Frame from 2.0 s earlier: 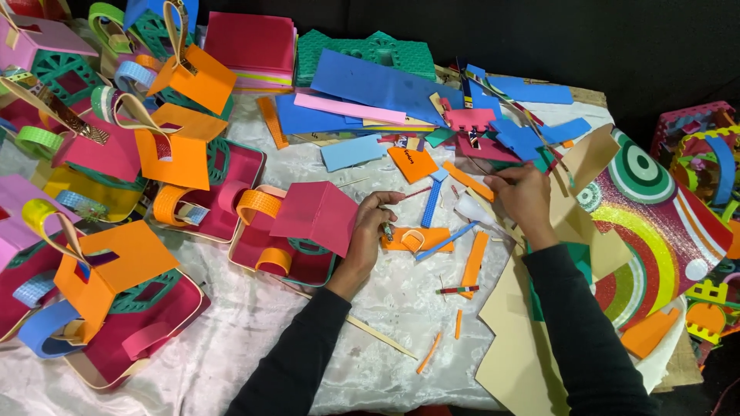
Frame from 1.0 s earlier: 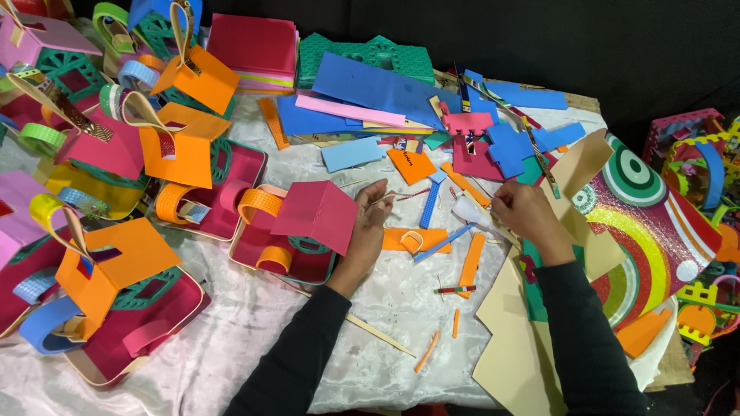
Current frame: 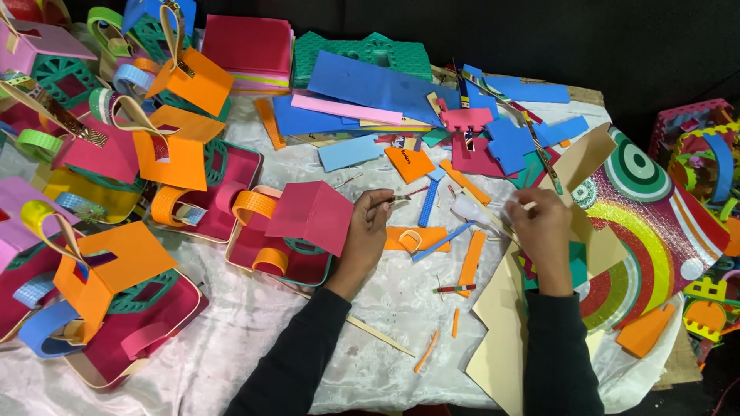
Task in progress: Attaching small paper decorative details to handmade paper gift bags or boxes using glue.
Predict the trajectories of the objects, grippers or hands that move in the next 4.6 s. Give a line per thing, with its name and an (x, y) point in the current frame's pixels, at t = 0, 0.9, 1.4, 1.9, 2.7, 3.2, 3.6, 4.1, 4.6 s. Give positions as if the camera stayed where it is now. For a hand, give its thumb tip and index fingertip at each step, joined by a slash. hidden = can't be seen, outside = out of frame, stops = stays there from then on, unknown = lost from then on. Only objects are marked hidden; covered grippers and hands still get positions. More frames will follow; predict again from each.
small white glue bottle: (468, 208) (484, 192) (494, 183) (477, 192) (467, 193) stops
short narrow cream strip with patterned back: (397, 199) (396, 205) (400, 204) (405, 210) (408, 210) (416, 211) (418, 227) (417, 236) (412, 236)
left hand: (386, 204)/(391, 190) (392, 207)/(391, 193) (389, 205)/(391, 196) (390, 203)/(394, 199) (397, 218)/(402, 207) (407, 222)/(406, 228) (407, 231)/(413, 229) (412, 239)/(420, 236) (410, 238)/(416, 238)
right hand: (511, 204)/(514, 193) (500, 196)/(473, 176) (501, 192)/(482, 188) (468, 196)/(474, 184) (461, 199)/(477, 191) (463, 203)/(467, 203) (429, 232)/(420, 223) (420, 239)/(413, 228) (417, 242)/(414, 230)

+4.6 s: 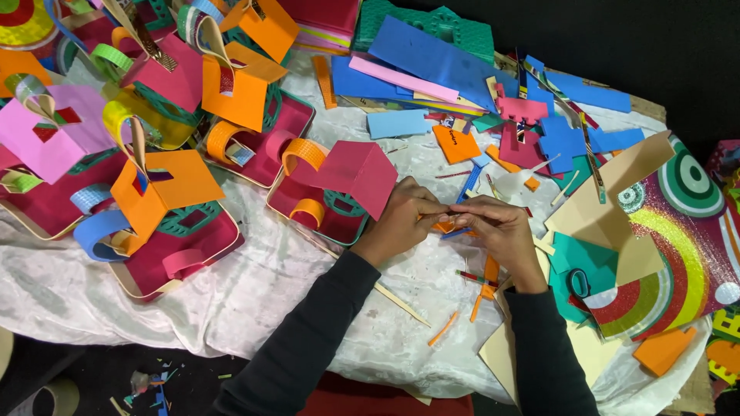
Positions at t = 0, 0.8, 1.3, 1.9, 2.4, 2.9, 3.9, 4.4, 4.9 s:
short narrow cream strip with patterned back: (450, 211) (447, 217) (447, 216) (446, 218) (448, 219) (447, 219) (447, 216) (473, 200) (468, 194)
left hand: (446, 214)/(452, 214) (434, 231)/(457, 194) (440, 233)/(455, 192) (440, 234)/(445, 211) (445, 232)/(450, 215) (441, 227)/(448, 212) (443, 228)/(447, 209) (441, 232)/(446, 214) (437, 218)/(445, 199)
right hand: (455, 217)/(453, 205) (455, 211)/(452, 208) (452, 212)/(449, 208) (447, 214)/(445, 208) (457, 216)/(455, 215) (457, 216)/(453, 217) (452, 218)/(449, 215) (480, 205)/(479, 197) (468, 201)/(469, 193)

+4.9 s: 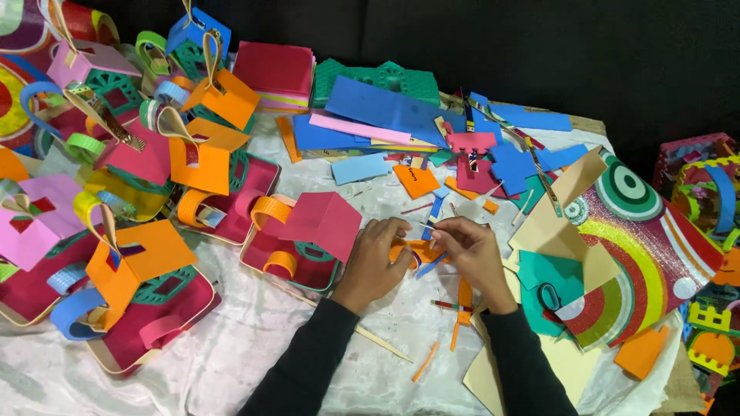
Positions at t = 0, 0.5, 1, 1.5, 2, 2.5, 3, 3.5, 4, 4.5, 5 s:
short narrow cream strip with patterned back: (430, 226) (410, 224) (403, 210) (407, 217) (407, 218) (406, 215) stops
cream strip with dark patterned back: (547, 187) (547, 187) (538, 167) (528, 157) (440, 165) stops
long cream strip with multicoloured back: (509, 125) (509, 125) (509, 125) (509, 125) (509, 125) (509, 125) (501, 127) (516, 112) (476, 141) (480, 183) (480, 183)
short cream strip with dark printed back: hidden hidden hidden hidden hidden hidden hidden (469, 109) (469, 109) (450, 96) (488, 91)
left hand: (404, 252)/(409, 234) (404, 227)/(407, 228) (391, 221)/(391, 210) (393, 219)/(394, 217) (391, 215)/(393, 218) (392, 216)/(393, 220) (396, 217)/(394, 215) (394, 215)/(395, 222) stops
right hand: (432, 233)/(431, 225) (449, 224)/(449, 216) (541, 201)/(548, 189) (538, 186)/(538, 181) (536, 175)/(533, 163) (528, 175)/(524, 170) (517, 146)/(526, 133) (521, 159)/(526, 161) (473, 112)/(469, 108) (465, 101)/(460, 101) (487, 100)/(489, 98)

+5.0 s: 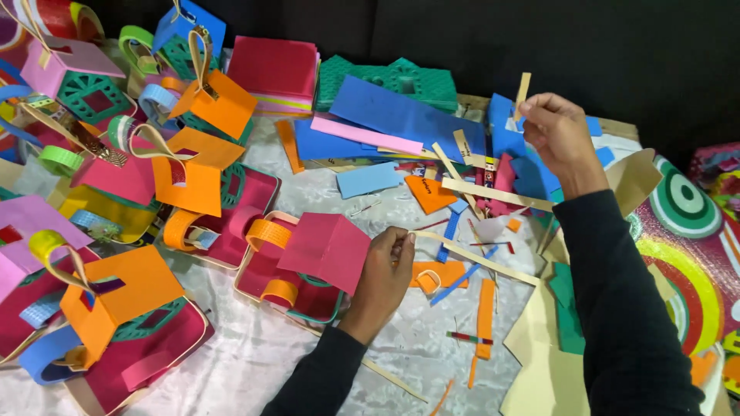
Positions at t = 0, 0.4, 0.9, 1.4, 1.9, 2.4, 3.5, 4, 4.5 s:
short narrow cream strip with patterned back: (428, 235) (436, 246) (441, 262) (437, 256) (440, 250) (442, 246) (438, 246) (435, 247) (439, 276)
wide cream foam strip: hidden hidden hidden outside outside outside outside (458, 306) (466, 277)
long thin tapered cream strip: (387, 377) (387, 377) (387, 377) (387, 377) (387, 377) (401, 348) (436, 355) stops
short cream strip with dark printed back: (521, 97) (473, 238) (452, 260) (494, 271) (500, 279) (500, 279) (500, 279) hidden hidden
left hand: (412, 237)/(414, 244) (423, 245)/(423, 255) (430, 262)/(431, 271) (421, 253)/(421, 260) (420, 247)/(426, 253) (423, 243)/(429, 248) (422, 248)/(422, 256) (417, 252)/(419, 258) (431, 266)/(421, 263)
right hand: (520, 107)/(522, 105) (489, 253)/(480, 238) (461, 263)/(454, 255) (513, 280)/(504, 276) (410, 387)/(409, 373) (461, 359)/(463, 357) outside (455, 302)/(436, 306) (462, 268)/(458, 267)

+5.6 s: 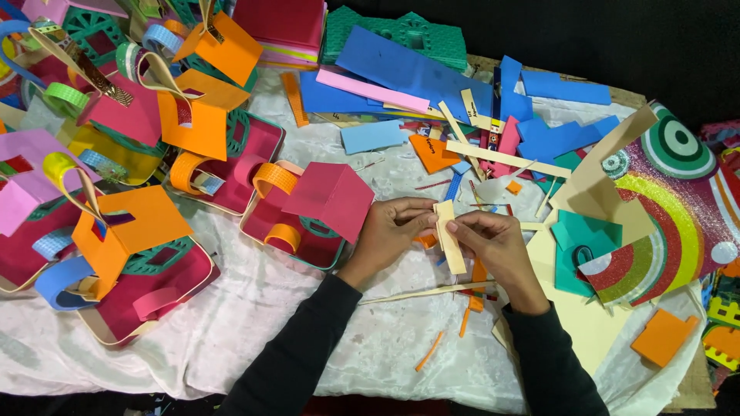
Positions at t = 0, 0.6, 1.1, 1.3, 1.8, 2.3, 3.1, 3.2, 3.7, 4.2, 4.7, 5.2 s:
short narrow cream strip with patterned back: (436, 211) (437, 231) (429, 272) stops
wide cream foam strip: (450, 237) (459, 231) (477, 237) (474, 235) (449, 222) (448, 212) (449, 217) (449, 218) (443, 217) (432, 215) (429, 208) (427, 210)
long cream strip with pink printed back: (523, 225) (523, 225) (523, 225) (523, 225) (523, 225) (523, 225) (523, 225) (523, 225) (523, 225) (496, 222) (502, 225) (491, 190)
left hand: (437, 214)/(437, 199) (436, 214)/(438, 201) (448, 250)/(451, 233) (454, 245)/(452, 218) (430, 208)/(423, 197) (442, 218)/(441, 208) (438, 218)/(440, 206) (439, 215)/(441, 205) (423, 203)/(420, 195) (415, 199)/(413, 194) (408, 195)/(404, 189) (405, 193)/(402, 187)
right hand: (450, 226)/(446, 229) (457, 218)/(453, 223) (471, 220)/(468, 226) (471, 225)/(465, 229) (488, 228)/(459, 211) (448, 227)/(445, 216) (451, 221)/(456, 216) (453, 221)/(457, 216) (544, 210)/(541, 200) (536, 227)/(532, 221) (538, 223)/(542, 217) (535, 211)/(538, 198)

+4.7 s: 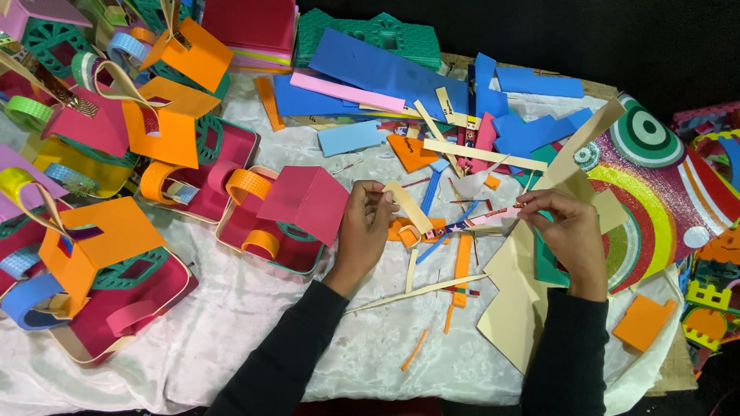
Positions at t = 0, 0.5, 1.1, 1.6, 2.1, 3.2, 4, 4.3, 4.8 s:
large glittery patterned sheet with cream back: (628, 206) (628, 206) (628, 206) (628, 206) (628, 206) (659, 215) (651, 201) (615, 201) (615, 201)
wide cream foam strip: (408, 207) (407, 209) (404, 203) (403, 204) (400, 197) (399, 197) (398, 197) (397, 196) hidden
short cream strip with dark printed back: (486, 230) (486, 230) (476, 224) (489, 216) (476, 210) stops
long cream strip with pink printed back: (474, 221) (463, 186) (426, 190) (426, 190) (426, 190) (426, 190) (426, 190) (426, 190) hidden
red-roofed foam house basket with orange loops: (282, 220) (282, 220) (282, 220) (282, 220) (282, 220) (282, 220) (282, 220) (276, 223) (270, 228)
left hand: (387, 195)/(383, 189) (384, 192)/(381, 187) (383, 193)/(379, 186) (383, 193)/(379, 185) (385, 194)/(376, 178) (387, 197)/(378, 177) (385, 196)/(373, 173) (379, 189)/(354, 170) (371, 194)/(370, 196)
right hand: (517, 216)/(520, 210) (513, 205)/(515, 192) (482, 234)/(481, 222) (498, 218)/(488, 215) (521, 252)/(516, 246) (652, 256)/(649, 252) (584, 259)/(575, 257) (468, 232)/(462, 230) (370, 143)/(362, 128)

